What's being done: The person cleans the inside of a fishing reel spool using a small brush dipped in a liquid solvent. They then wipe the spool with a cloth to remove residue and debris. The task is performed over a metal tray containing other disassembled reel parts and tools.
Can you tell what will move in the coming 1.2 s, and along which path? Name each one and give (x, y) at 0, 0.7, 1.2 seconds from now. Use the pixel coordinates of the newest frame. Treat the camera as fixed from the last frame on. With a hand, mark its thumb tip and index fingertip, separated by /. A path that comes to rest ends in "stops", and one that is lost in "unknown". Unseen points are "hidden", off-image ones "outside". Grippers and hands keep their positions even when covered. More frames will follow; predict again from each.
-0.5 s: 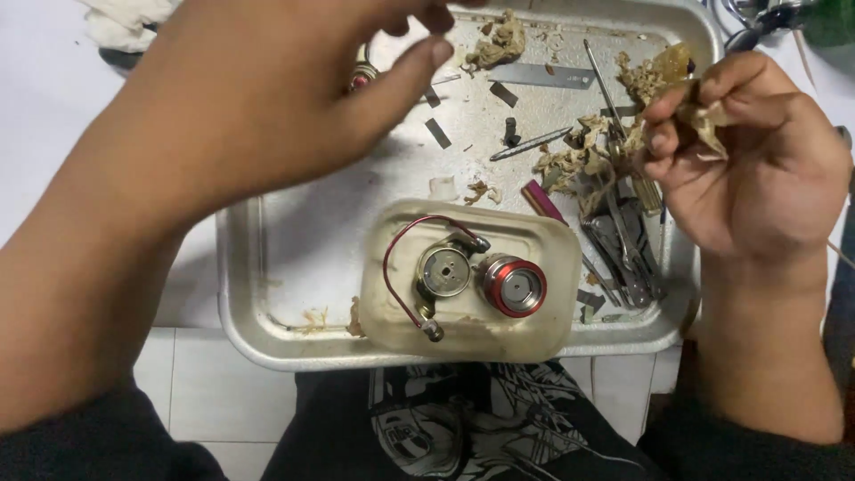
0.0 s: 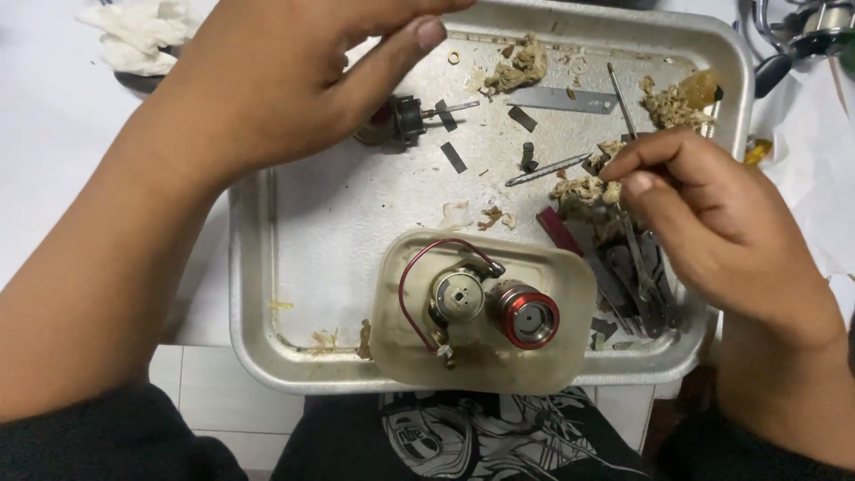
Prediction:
left hand: (419, 30)/(424, 42) (391, 119)/(479, 75) (362, 72)/(367, 48)
right hand: (635, 189)/(611, 179) (516, 362)/(542, 299) (562, 316)/(589, 254)

